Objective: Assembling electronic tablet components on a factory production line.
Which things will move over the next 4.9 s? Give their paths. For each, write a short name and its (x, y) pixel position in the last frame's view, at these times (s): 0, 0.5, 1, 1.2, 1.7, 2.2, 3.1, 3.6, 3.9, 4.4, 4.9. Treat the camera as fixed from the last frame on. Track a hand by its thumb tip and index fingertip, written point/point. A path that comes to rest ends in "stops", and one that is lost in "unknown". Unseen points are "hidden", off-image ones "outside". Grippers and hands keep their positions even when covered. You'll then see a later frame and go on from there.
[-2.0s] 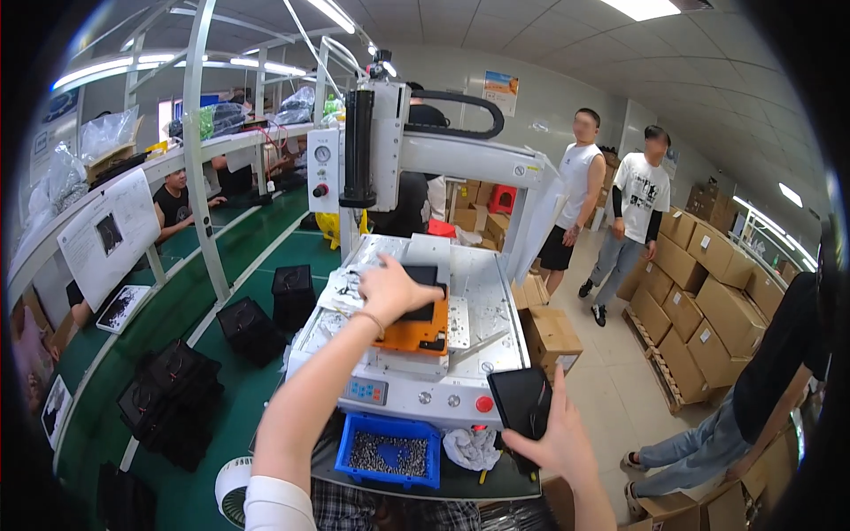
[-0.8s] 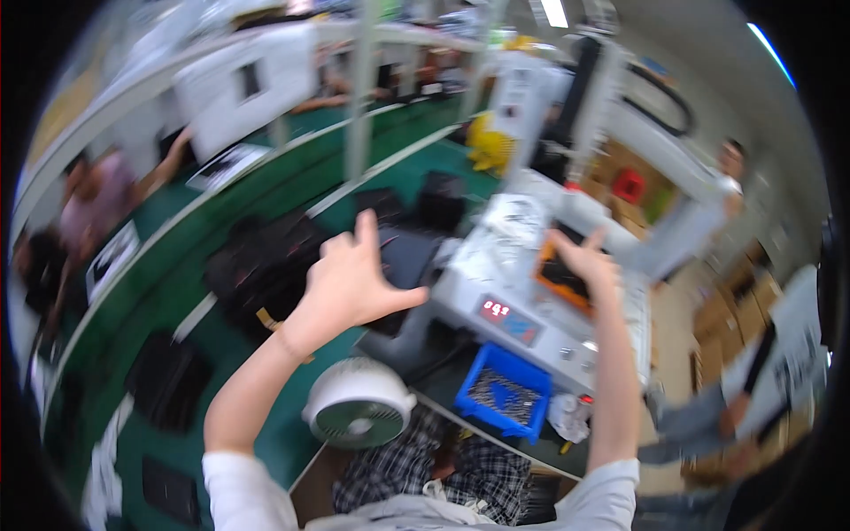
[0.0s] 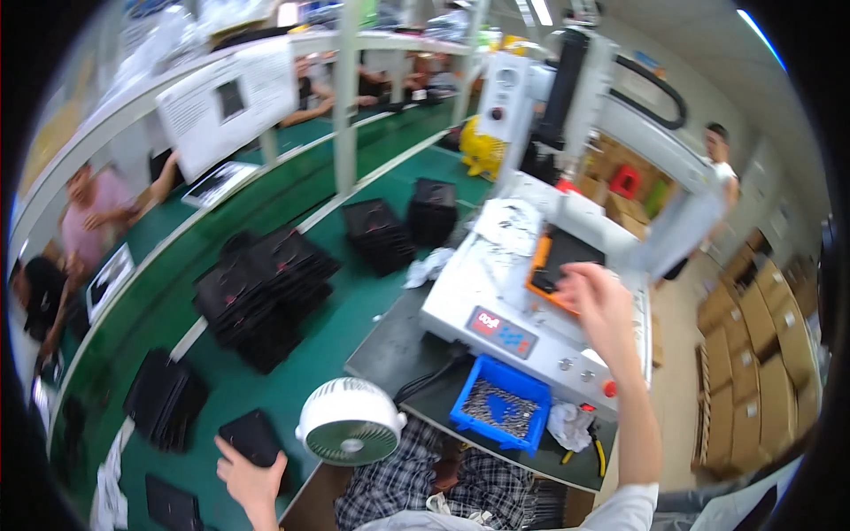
black tablet housing with cable: (255, 446) (259, 431) (259, 424) (261, 426) (261, 423) hidden hidden hidden hidden hidden hidden
stained white wiping cloth: (509, 226) (520, 221) (508, 214) (506, 210) (503, 199) (526, 188) (518, 189) (513, 191) (500, 183) (517, 172) (522, 165)
left hand: (275, 460)/(212, 439) (292, 449)/(224, 428) (294, 451)/(226, 427) (294, 451)/(227, 428) (294, 454)/(224, 429) (295, 455)/(228, 427) (333, 418)/(282, 370) (324, 421)/(269, 380) (295, 453)/(234, 424) unknown
right hand: (573, 279)/(568, 269) (523, 246)/(522, 248) (525, 223)/(531, 221) (527, 212)/(531, 218) (510, 204)/(514, 209) (541, 195)/(546, 198) (537, 190)/(538, 191) (534, 195)/(536, 196) (539, 195)/(539, 196) (537, 177)/(540, 178) (544, 176)/(546, 176)

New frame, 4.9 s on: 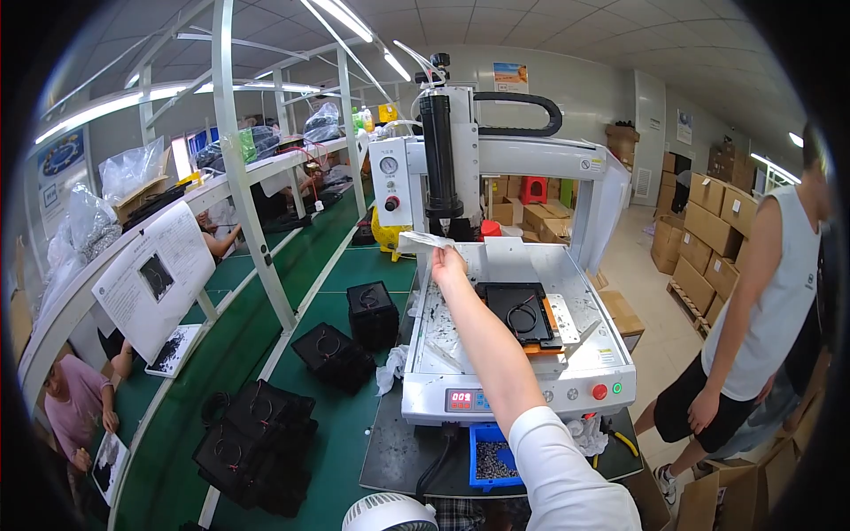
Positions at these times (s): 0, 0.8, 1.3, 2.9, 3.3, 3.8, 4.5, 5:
stained white wiping cloth: (422, 242) (430, 245) (426, 235) (430, 257) (407, 268) (413, 245) (408, 247) (416, 248)
right hand: (446, 242)/(448, 241) (457, 243)/(452, 241) (453, 235)/(449, 233) (449, 239)/(450, 236) (433, 254)/(432, 255) (440, 235)/(439, 235) (432, 238)/(428, 237) (438, 242)/(436, 243)

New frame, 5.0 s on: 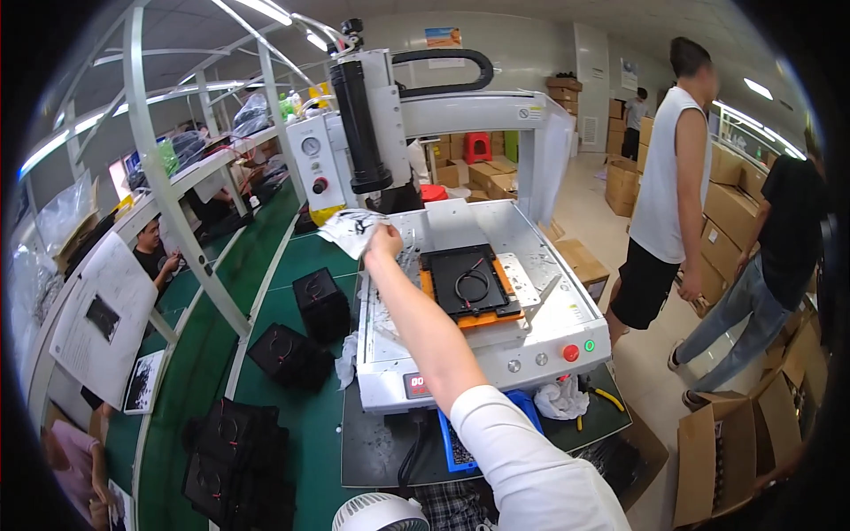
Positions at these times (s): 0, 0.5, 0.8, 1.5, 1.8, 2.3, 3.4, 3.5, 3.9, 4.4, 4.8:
black tablet housing with cable: hidden hidden hidden hidden hidden outside outside outside outside (433, 494) (422, 512)
stained white wiping cloth: (352, 230) (364, 233) (366, 230) (390, 249) (387, 254) (374, 283) stops
left hand: outside outside outside outside outside outside outside outside outside outside/(431, 495) (382, 530)/(437, 485)
right hand: (376, 219)/(374, 220) (383, 210)/(379, 211) (384, 207)/(384, 208) (403, 243)/(406, 239) (385, 260)/(384, 262) (349, 229)/(346, 234) outside outside (455, 483)/(443, 485) (511, 409)/(518, 409) (490, 468)/(474, 462)

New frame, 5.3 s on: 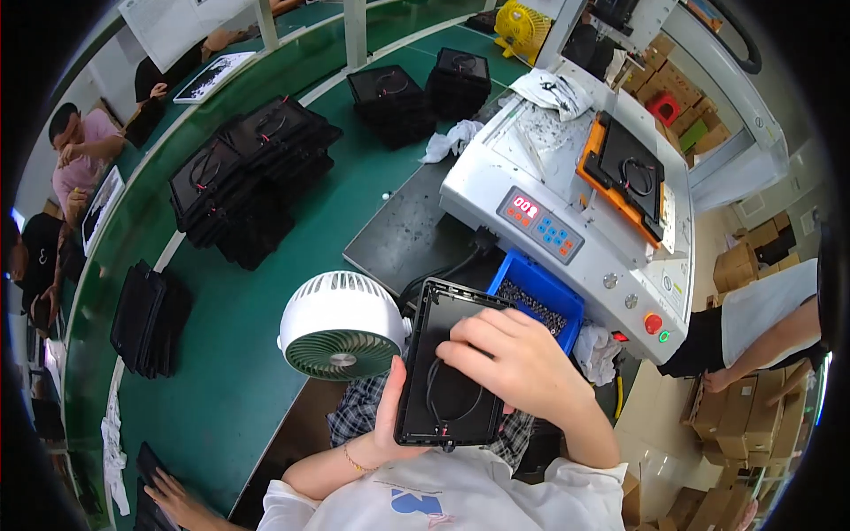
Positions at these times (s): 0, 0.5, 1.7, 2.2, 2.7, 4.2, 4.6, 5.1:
black tablet housing with cable: (454, 365) (408, 341) (455, 335) (444, 343) (402, 375) outside outside hidden
left hand: (391, 351)/(464, 345) (349, 343)/(458, 310) (368, 384)/(452, 293) (363, 402)/(450, 299) (395, 431)/(455, 318) (109, 400)/(109, 379) (351, 105)/(345, 104) (342, 93)/(336, 96)
right hand: (469, 371)/(452, 353) (533, 460)/(524, 443) (463, 422)/(457, 421) (463, 417)/(454, 421) (464, 417)/(461, 411) (499, 374)/(479, 388) (539, 341)/(535, 331) (512, 334)/(513, 330)

